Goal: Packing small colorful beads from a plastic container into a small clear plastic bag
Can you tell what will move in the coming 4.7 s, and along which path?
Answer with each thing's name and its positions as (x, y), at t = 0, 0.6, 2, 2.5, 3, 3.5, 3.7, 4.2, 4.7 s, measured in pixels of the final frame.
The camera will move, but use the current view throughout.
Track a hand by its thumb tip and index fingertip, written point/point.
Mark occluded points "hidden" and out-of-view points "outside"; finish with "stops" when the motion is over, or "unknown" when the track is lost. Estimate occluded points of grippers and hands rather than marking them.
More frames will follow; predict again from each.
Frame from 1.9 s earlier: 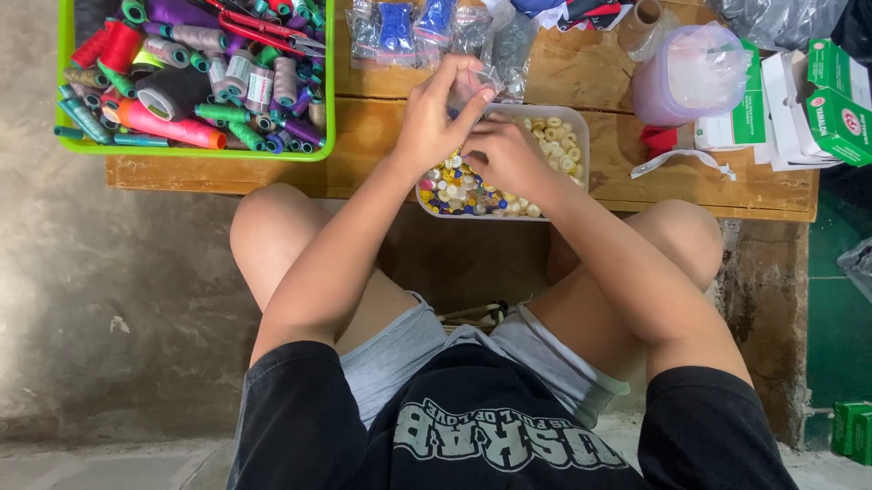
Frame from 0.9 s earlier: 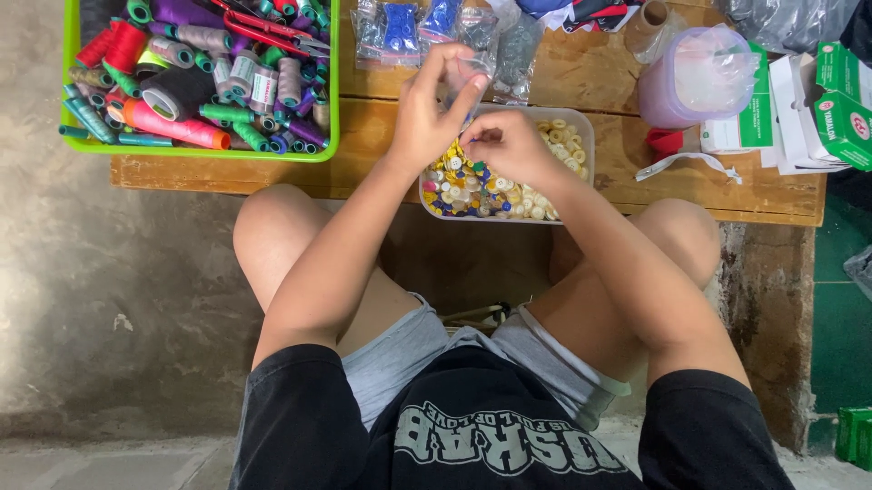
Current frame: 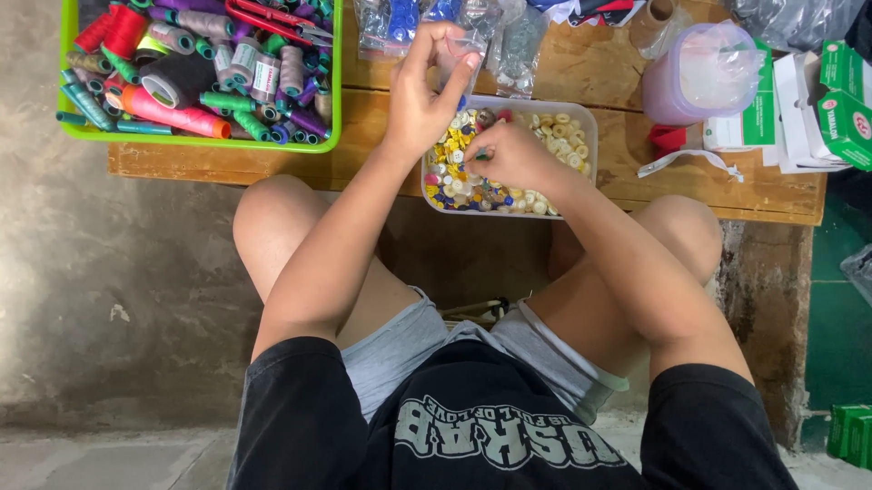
small clear plastic zip bag: (455, 63) (458, 65) (517, 112) (500, 110) (496, 99) stops
small blue bead: hidden hidden (559, 77) (522, 89) hidden hidden hidden hidden hidden
left hand: (473, 57)/(462, 43) (476, 62)/(465, 45) (523, 131)/(517, 106) (512, 122)/(513, 89) (506, 104)/(505, 81) (512, 107)/(510, 82) stops
right hand: (465, 167)/(462, 164) (475, 152)/(474, 156) (560, 86)/(544, 70) (529, 95)/(493, 78) (541, 88)/(524, 47) (540, 159)/(528, 155) (562, 151)/(542, 151) (521, 170)/(522, 169) (526, 139)/(522, 142)

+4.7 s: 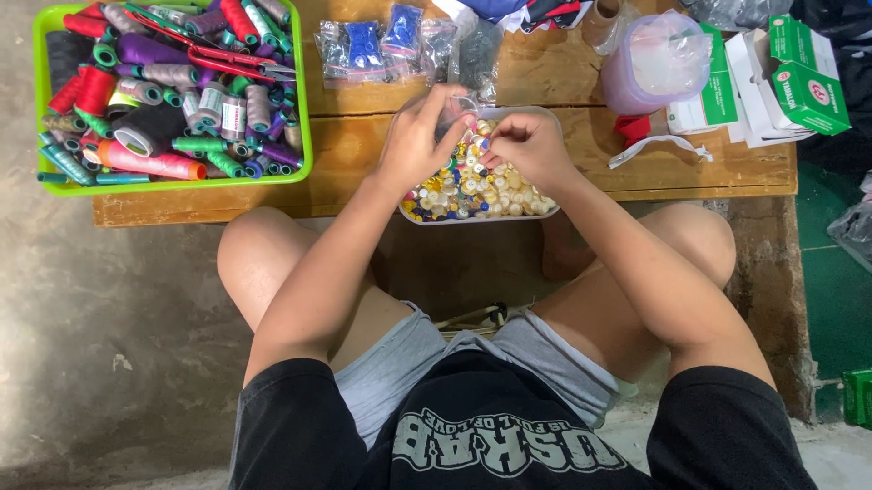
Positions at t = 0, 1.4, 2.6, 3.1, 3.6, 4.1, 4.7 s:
small clear plastic zip bag: (458, 112) (455, 107) (448, 104) (448, 107) (450, 108) (449, 106) (443, 100)
left hand: (469, 119)/(465, 96) (466, 113)/(461, 92) (462, 107)/(456, 89) (462, 109)/(456, 91) (464, 112)/(457, 92) (462, 109)/(456, 91) (456, 104)/(448, 85)
right hand: (488, 145)/(485, 149) (465, 164)/(464, 175) (472, 133)/(495, 145) (473, 162)/(468, 161) (471, 165)/(466, 167) (466, 149)/(458, 157) (458, 163)/(464, 162)

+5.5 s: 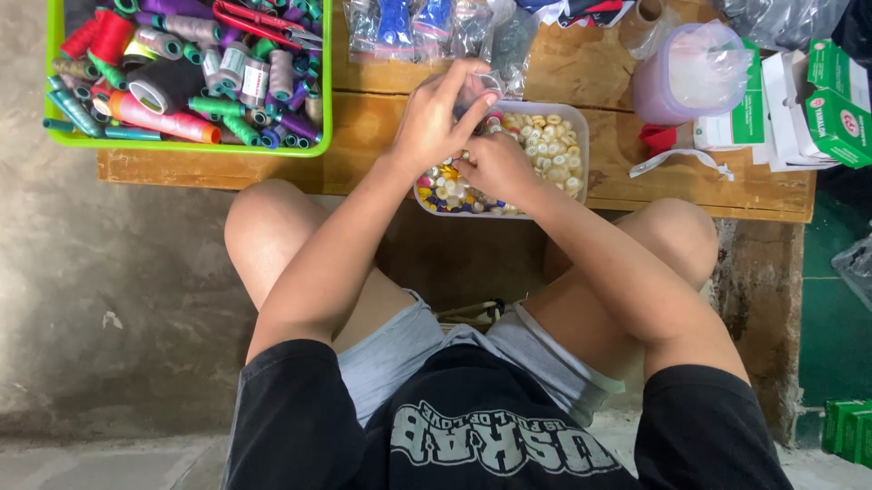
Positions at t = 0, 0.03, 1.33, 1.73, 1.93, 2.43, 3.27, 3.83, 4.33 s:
small clear plastic zip bag: (477, 91) (477, 93) (505, 100) (508, 113) (512, 113) (504, 118) (498, 130) (500, 123) (509, 129)
small bunch of blue beads: hidden hidden (549, 104) (565, 86) (556, 89) (535, 98) hidden hidden (521, 93)
left hand: (490, 97)/(486, 77) (491, 97)/(486, 77) (506, 113)/(511, 81) (511, 121)/(504, 122) (513, 125)/(508, 123) (509, 130)/(504, 130) (510, 123)/(505, 122) (507, 120)/(503, 122) (516, 119)/(513, 123)
right hand: (461, 160)/(465, 168) (461, 161)/(462, 168) (551, 89)/(539, 75) (557, 90)/(553, 65) (548, 91)/(538, 68) (530, 103)/(514, 88) (521, 104)/(503, 94) (524, 101)/(505, 90) (520, 94)/(502, 81)

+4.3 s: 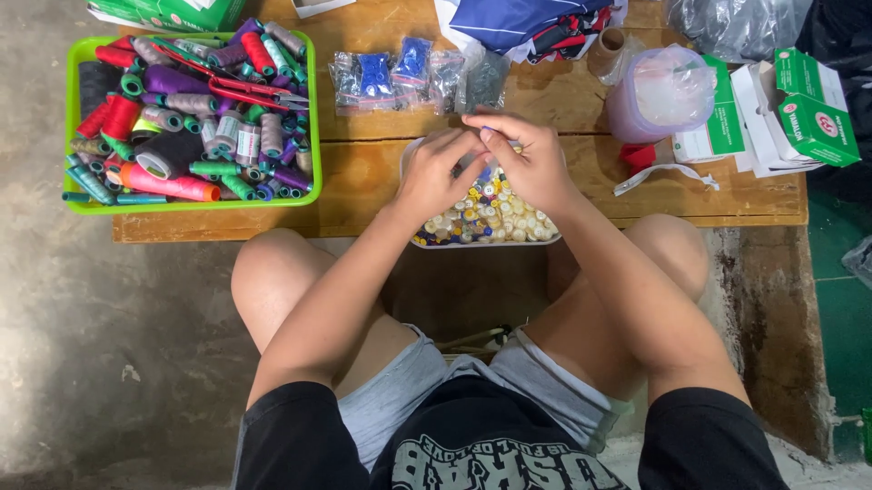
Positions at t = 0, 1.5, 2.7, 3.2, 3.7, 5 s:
small clear plastic zip bag: (480, 163) (476, 151) (476, 153) (479, 148) (451, 144) (436, 133)
left hand: (485, 154)/(482, 158) (474, 142)/(470, 135) (479, 145)/(482, 143) (480, 143)/(483, 144) (467, 133)/(458, 137) (436, 126)/(442, 127)
right hand: (486, 131)/(467, 121) (500, 152)/(503, 131) (476, 401)/(510, 392) (497, 176)/(496, 120) (488, 195)/(481, 171) (459, 183)/(439, 169)

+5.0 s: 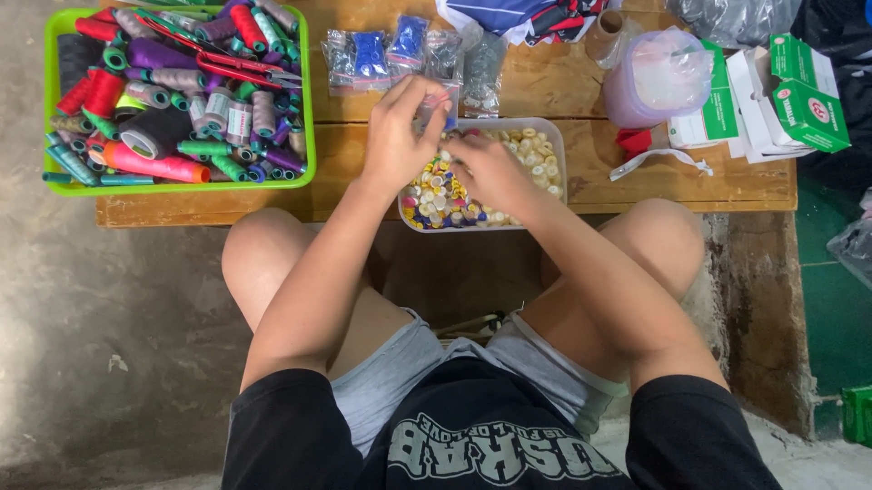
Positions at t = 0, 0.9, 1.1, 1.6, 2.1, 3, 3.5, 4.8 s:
small clear plastic zip bag: (437, 110) (442, 109) (432, 100) (353, 59) (446, 121) (475, 128) (475, 129) (483, 123)
left hand: (438, 104)/(444, 104) (445, 98)/(446, 97) (433, 90)/(437, 89) (350, 40)/(344, 58) (440, 119)/(449, 106) (476, 151)/(479, 101) (488, 144)/(488, 110) (498, 153)/(476, 82)
right hand: (458, 165)/(439, 150) (466, 176)/(455, 173) (458, 172)/(459, 170) (464, 175)/(477, 187) (484, 164)/(490, 167) (491, 130)/(483, 130) (499, 124)/(498, 133) (496, 123)/(497, 136)

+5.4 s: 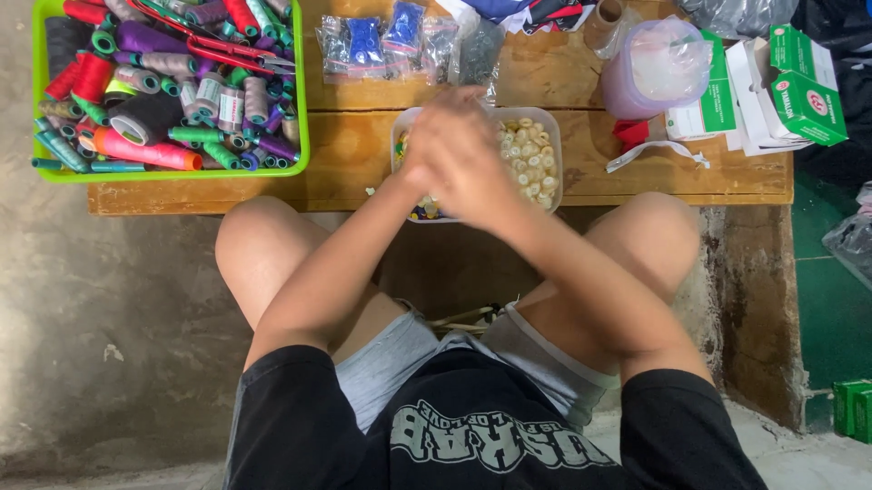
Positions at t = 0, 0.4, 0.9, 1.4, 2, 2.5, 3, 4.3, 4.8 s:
small clear plastic zip bag: (480, 116) (482, 121) (475, 114) (432, 91) (454, 113) (454, 104) (471, 111) (446, 95) (462, 117)
left hand: (476, 116)/(482, 89) (505, 131)/(497, 102) (489, 124)/(485, 97) (450, 82)/(442, 76) (466, 131)/(451, 111) (478, 115)/(454, 96) (483, 137)/(467, 108) (466, 105)/(455, 79) (471, 131)/(463, 105)
right hand: (412, 165)/(412, 133) (315, 371)/(295, 346) (322, 316)/(285, 327) (450, 175)/(434, 183) (488, 156)/(485, 159) (491, 144)/(488, 152) (490, 92)/(483, 98) (459, 140)/(454, 142) (497, 114)/(500, 104)

